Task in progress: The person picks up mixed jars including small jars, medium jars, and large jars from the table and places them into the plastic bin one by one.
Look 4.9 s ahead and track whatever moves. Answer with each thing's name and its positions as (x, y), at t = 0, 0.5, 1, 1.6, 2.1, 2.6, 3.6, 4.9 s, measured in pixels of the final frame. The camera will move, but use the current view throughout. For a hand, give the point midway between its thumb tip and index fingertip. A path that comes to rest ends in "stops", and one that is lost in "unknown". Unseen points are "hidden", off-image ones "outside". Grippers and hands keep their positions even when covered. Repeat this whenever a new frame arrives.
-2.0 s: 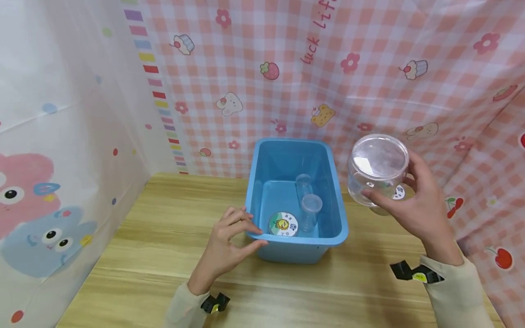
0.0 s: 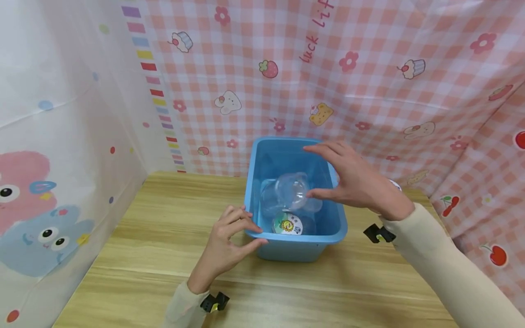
right hand: (303, 173) (321, 164) (340, 163) (362, 163) (377, 168) (380, 175) (377, 190) (381, 196)

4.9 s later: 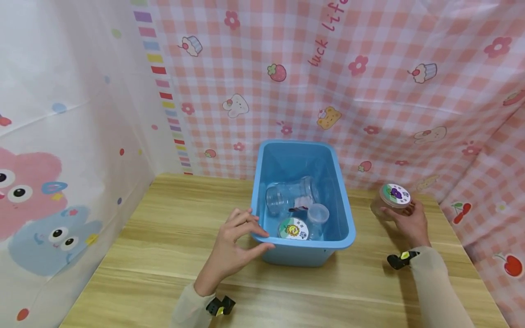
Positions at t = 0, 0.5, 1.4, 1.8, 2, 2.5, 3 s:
jar with purple flower lid label: (391, 200) (391, 197) (384, 184) (381, 176) (380, 172) (363, 166) (333, 172)
right hand: (390, 201) (387, 196) (381, 183) (377, 177) (375, 174) (361, 168) (333, 174)

